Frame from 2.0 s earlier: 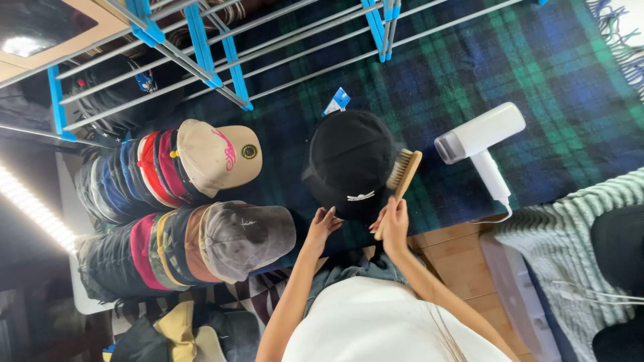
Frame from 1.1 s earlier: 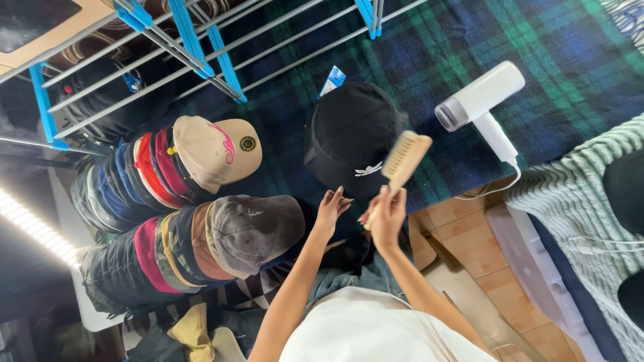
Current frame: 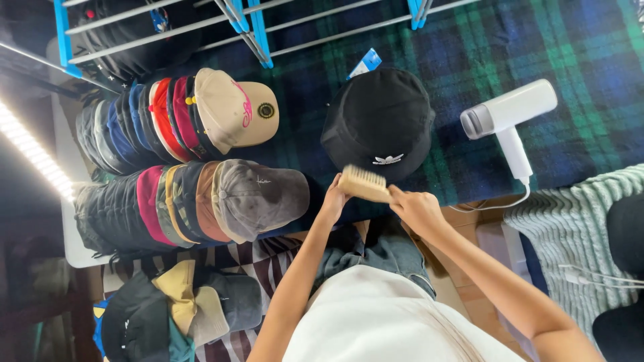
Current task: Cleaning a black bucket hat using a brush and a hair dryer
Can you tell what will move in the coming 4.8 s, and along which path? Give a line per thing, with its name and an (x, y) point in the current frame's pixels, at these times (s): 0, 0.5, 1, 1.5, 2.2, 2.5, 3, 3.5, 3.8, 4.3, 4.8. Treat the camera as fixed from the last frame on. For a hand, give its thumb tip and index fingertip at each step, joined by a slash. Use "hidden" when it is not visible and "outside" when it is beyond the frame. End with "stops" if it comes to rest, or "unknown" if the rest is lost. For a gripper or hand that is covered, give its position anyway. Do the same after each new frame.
wooden brush: (372, 189) (348, 165) (333, 176) (335, 142) (322, 103) (348, 64) (349, 69) (361, 3) (445, 56) (389, 54) (404, 59)
left hand: (345, 175)/(348, 172) (319, 174)/(347, 176) (330, 175)/(330, 177) (341, 148)/(317, 127) (319, 109)/(321, 88) (341, 59)/(351, 47) (341, 69)/(351, 58) (360, 30)/outside (421, 92)/(426, 60) (347, 134)/(332, 122) (350, 133)/(333, 122)
right hand: (390, 200)/(391, 190) (360, 193)/(363, 174) (350, 197)/(352, 182) (407, 193)/(391, 177) (444, 110)/(437, 103) (439, 103)/(429, 100) (437, 132)/(431, 122) (440, 68)/(426, 66) (431, 76)/(413, 68) (408, 52)/(391, 44) (419, 57)/(402, 54)

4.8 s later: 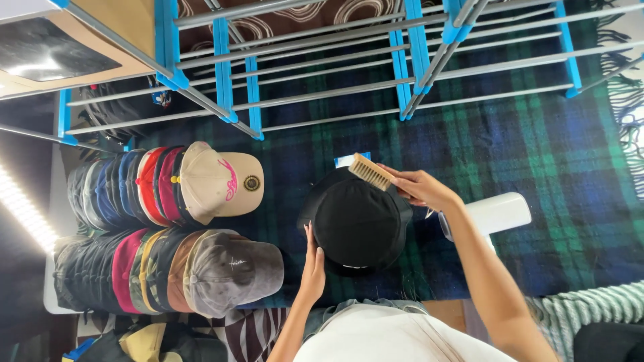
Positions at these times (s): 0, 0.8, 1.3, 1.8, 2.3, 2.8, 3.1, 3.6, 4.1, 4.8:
wooden brush: (380, 176) (422, 200) (431, 217) (426, 236) (331, 310) (396, 220) (412, 190) (376, 200) (369, 223) (355, 243)
left hand: (320, 246)/(309, 225) (320, 245)/(311, 223) (320, 247)/(311, 225) (307, 252)/(305, 233) (304, 264)/(321, 257) (312, 274)/(330, 268) (315, 269)/(332, 264) (316, 261)/(334, 258) (318, 257)/(335, 253) (320, 256)/(335, 252)
right hand: (394, 180)/(380, 168) (429, 215)/(431, 193) (434, 228)/(439, 212) (422, 251)/(439, 235) (338, 327)/(349, 327) (412, 243)/(407, 219) (415, 206)/(416, 192) (387, 220)/(399, 219) (380, 243)/(387, 239) (356, 261)/(352, 237)

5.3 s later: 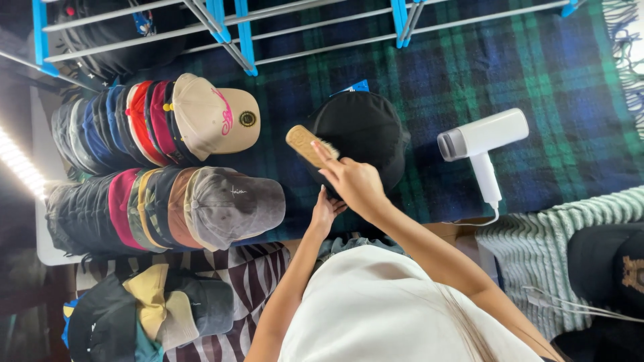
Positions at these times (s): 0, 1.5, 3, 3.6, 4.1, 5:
wooden brush: (316, 153) (313, 174) (323, 164) (343, 151) (400, 102) (349, 132)
right hand: (318, 173)/(320, 161) (321, 198)/(325, 188) (330, 191)/(329, 174) (357, 175)/(351, 161) (393, 129)/(394, 109) (347, 158)/(360, 145)

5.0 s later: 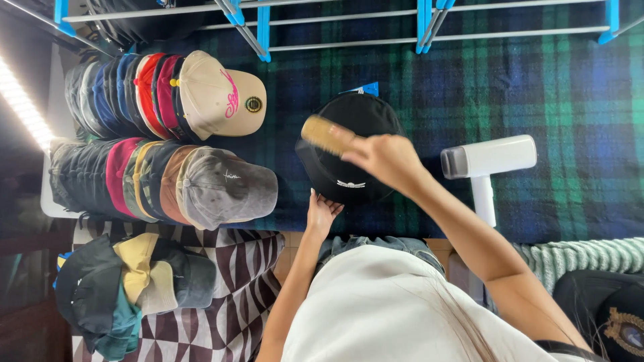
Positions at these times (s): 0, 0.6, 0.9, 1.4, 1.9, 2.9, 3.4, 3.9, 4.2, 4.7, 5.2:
wooden brush: (335, 139) (432, 150) (422, 160) (422, 160) (422, 160) (422, 160) (422, 160) (433, 168) (428, 207) (329, 149) (303, 133)
white hair dryer: (487, 165) (487, 165) (487, 165) (492, 163) (505, 186) (428, 200) (499, 250) (527, 259) (561, 216) (521, 181) (532, 187)
left hand: (312, 187)/(332, 186) (318, 186)/(334, 191) (319, 185)/(336, 190) (320, 186)/(336, 189) (321, 187)/(335, 197) (284, 204)/(294, 204) (428, 202)/(427, 186) (435, 180)/(425, 174) (405, 218)/(421, 214) (333, 166)/(312, 155) (310, 154)/(286, 144)
right hand: (336, 162)/(352, 150) (427, 175)/(431, 148) (449, 190)/(466, 169) (480, 194)/(500, 187) (489, 220)/(484, 221) (418, 225)/(413, 249) (468, 250)/(463, 263) (487, 264)/(485, 285) (515, 227)/(514, 235) (485, 202)/(490, 204) (492, 205)/(495, 210)

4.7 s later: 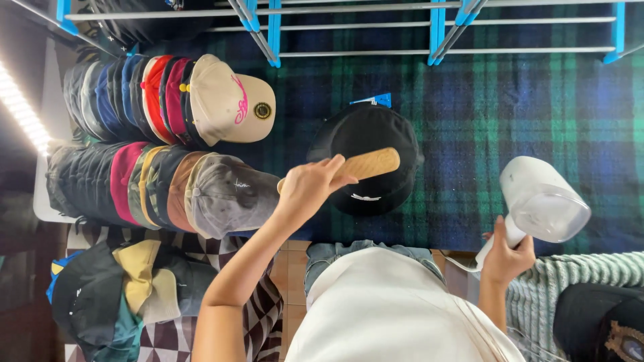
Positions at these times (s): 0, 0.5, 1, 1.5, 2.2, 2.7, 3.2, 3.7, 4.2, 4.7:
wooden brush: (357, 168) (329, 150) (305, 140) (292, 132) (297, 182) (304, 190) (306, 193) stops
white hair dryer: (540, 201) (550, 207) (551, 207) (547, 205) (447, 213) (427, 215) (429, 142) (431, 143) (408, 232) (405, 193)
left hand: (355, 182)/(332, 169) (330, 168)/(306, 157) (306, 155)/(283, 152) (292, 146)/(274, 145) (296, 191)/(290, 193) (309, 202)/(301, 197) (309, 204)/(302, 209) stops
right hand: (501, 219)/(506, 221) (507, 222)/(510, 226) (507, 221)/(510, 224) (505, 220)/(507, 224) (437, 248)/(448, 260) (428, 255)/(436, 278) (430, 187)/(439, 190) (430, 196)/(443, 196) (418, 277)/(435, 281) (417, 237)/(432, 225)

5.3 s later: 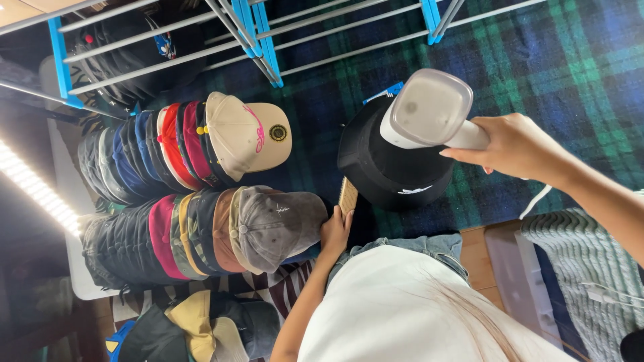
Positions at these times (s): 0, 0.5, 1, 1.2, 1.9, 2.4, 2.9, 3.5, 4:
white hair dryer: (429, 114) (411, 183) (422, 145) (449, 90) (431, 181) (494, 133) (481, 176) (525, 171) (479, 215)
right hand: (447, 156)/(461, 151) (446, 209)/(457, 188) (449, 176)/(475, 164) (464, 139)/(490, 133) (457, 211)/(477, 204) (495, 183)/(503, 169) (481, 223)/(496, 227) (493, 194)/(492, 203) (452, 236)/(452, 246)

